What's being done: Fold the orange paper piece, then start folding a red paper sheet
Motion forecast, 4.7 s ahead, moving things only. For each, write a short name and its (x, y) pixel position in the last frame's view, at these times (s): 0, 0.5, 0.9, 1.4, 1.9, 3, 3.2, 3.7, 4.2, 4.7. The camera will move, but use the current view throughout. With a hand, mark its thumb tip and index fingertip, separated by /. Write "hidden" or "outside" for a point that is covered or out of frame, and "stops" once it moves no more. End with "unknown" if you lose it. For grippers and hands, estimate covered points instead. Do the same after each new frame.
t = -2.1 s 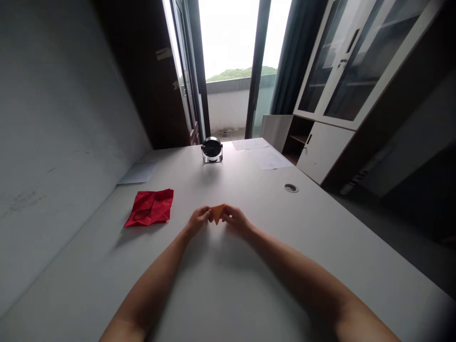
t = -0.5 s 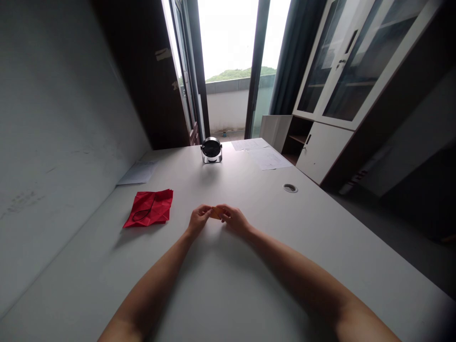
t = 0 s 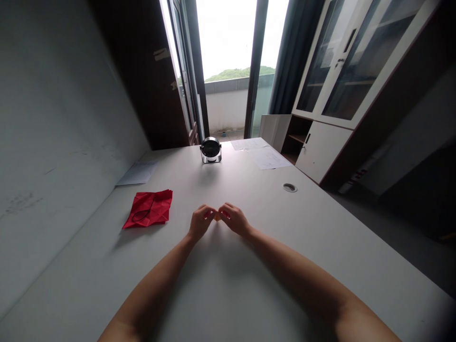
left hand: (216, 213)/(217, 214) (215, 215)/(216, 215) (213, 213)/(214, 214) (208, 208)/(208, 209) (208, 209)/(209, 209) (205, 206)/(207, 204) (205, 207)/(208, 208) (210, 212)/(214, 211) (215, 214)/(218, 213) (210, 209)/(213, 211)

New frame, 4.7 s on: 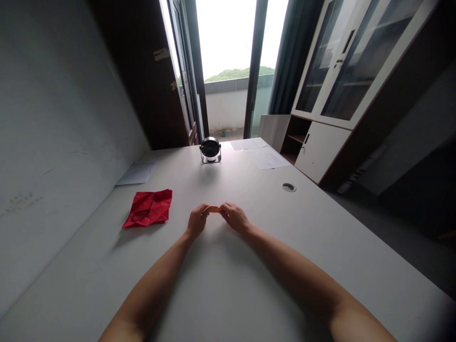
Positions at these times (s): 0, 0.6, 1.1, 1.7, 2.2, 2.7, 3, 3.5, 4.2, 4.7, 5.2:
orange folded paper: (214, 209) (214, 211) (213, 207) (237, 184) (263, 185) stops
creased red paper sheet: (150, 208) (150, 208) (150, 208) (150, 208) (150, 208) (150, 208) (150, 208) (150, 208) (151, 206) (162, 203) (170, 205)
left hand: (209, 209)/(213, 210) (212, 212)/(215, 211) (206, 207)/(209, 213) (206, 208)/(209, 209) (207, 210)/(211, 211) (208, 211)/(211, 211) (182, 198)/(186, 197) (147, 216)/(144, 210) (151, 217)/(152, 215) (153, 216)/(154, 213) (153, 215)/(154, 210)
right hand: (221, 211)/(221, 212) (221, 215)/(224, 218) (222, 211)/(225, 216) (246, 192)/(246, 196) (268, 190)/(271, 191) (269, 189)/(270, 186) (259, 190)/(258, 188) (183, 219)/(180, 217) (168, 208)/(165, 211) (179, 205)/(176, 207) (186, 202)/(187, 206)

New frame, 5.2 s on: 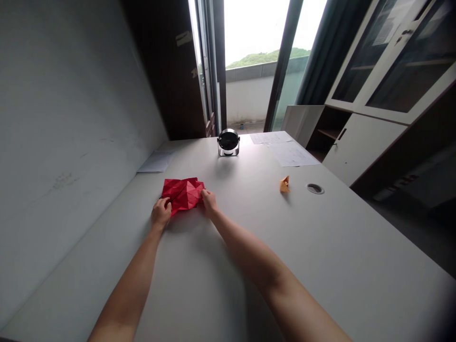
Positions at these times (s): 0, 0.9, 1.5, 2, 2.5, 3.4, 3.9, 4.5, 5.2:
creased red paper sheet: (186, 196) (218, 191) (232, 196) (233, 197) (232, 206) (232, 212) stops
left hand: (169, 203)/(171, 199) (160, 207)/(161, 201) (166, 198)/(166, 195) (219, 203)/(222, 197) (226, 222)/(225, 204) (226, 209)/(222, 196) (220, 207)/(215, 195) (223, 212)/(220, 198) (220, 212)/(221, 207)
right hand: (201, 194)/(202, 198) (235, 190)/(234, 196) (247, 202)/(246, 207) (254, 200)/(252, 200) (235, 207)/(231, 199) (233, 211)/(234, 198) (232, 217)/(231, 202) (239, 211)/(241, 198) (239, 213)/(239, 206)

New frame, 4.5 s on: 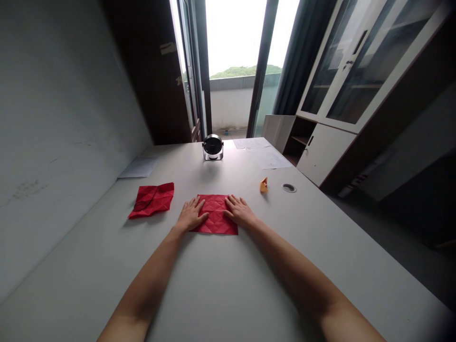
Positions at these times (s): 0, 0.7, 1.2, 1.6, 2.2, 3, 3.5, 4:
left hand: (208, 213)/(205, 201) (206, 213)/(206, 209) (200, 203)/(201, 204) (201, 200)/(201, 200) (213, 213)/(213, 204) (214, 215)/(213, 203) (210, 214)/(212, 203) (208, 211)/(204, 200)
right hand: (224, 211)/(225, 199) (224, 213)/(224, 207) (229, 205)/(228, 207) (230, 201)/(230, 203) (232, 202)/(230, 202) (218, 217)/(218, 204) (219, 213)/(215, 205) (226, 209)/(225, 200)

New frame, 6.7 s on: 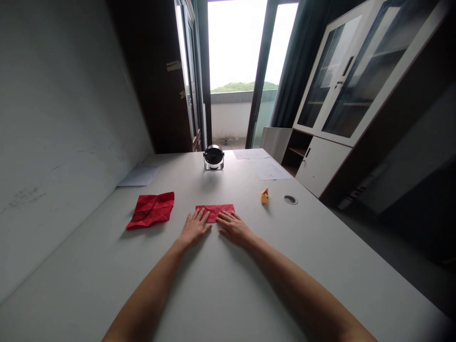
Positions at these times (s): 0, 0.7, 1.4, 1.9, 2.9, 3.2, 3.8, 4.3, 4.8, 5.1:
left hand: (211, 226)/(210, 213) (212, 226)/(212, 214) (210, 225)/(209, 213) (210, 224)/(209, 213) (205, 218)/(203, 210) (202, 219)/(197, 206) (208, 221)/(209, 205) (210, 223)/(213, 216) (215, 232)/(215, 217) (214, 227)/(216, 217)
right hand: (221, 231)/(216, 219) (221, 230)/(218, 216) (226, 223)/(223, 215) (226, 222)/(224, 214) (224, 225)/(222, 214) (224, 225)/(221, 216) (224, 225)/(221, 216) (224, 225)/(221, 216) (229, 217)/(230, 209) (231, 214)/(228, 210)

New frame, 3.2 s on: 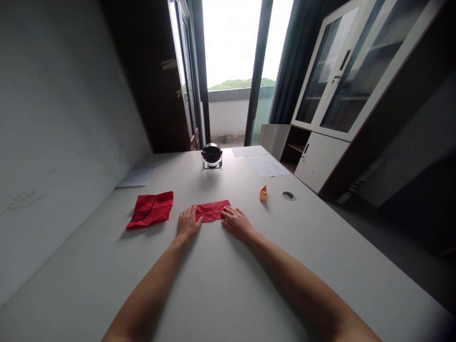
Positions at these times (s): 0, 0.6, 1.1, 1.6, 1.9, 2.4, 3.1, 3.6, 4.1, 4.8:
creased red paper sheet: (212, 211) (214, 211) (216, 211) (217, 211) (218, 211) (214, 213) (217, 218) (215, 222) (210, 221) (210, 222)
left hand: (201, 217)/(196, 205) (207, 219)/(207, 203) (209, 221)/(212, 214) (214, 229)/(215, 214) (213, 225)/(215, 215) (205, 218)/(209, 207) (208, 218)/(214, 216) (210, 218)/(214, 215) (207, 214)/(207, 202) (209, 215)/(210, 217)
right hand: (223, 222)/(220, 213) (223, 223)/(220, 213) (223, 222)/(220, 213) (228, 214)/(228, 206) (230, 212)/(227, 207) (230, 211)/(225, 209) (229, 212)/(226, 203) (226, 213)/(222, 208) (222, 220)/(222, 220) (222, 221)/(222, 223)

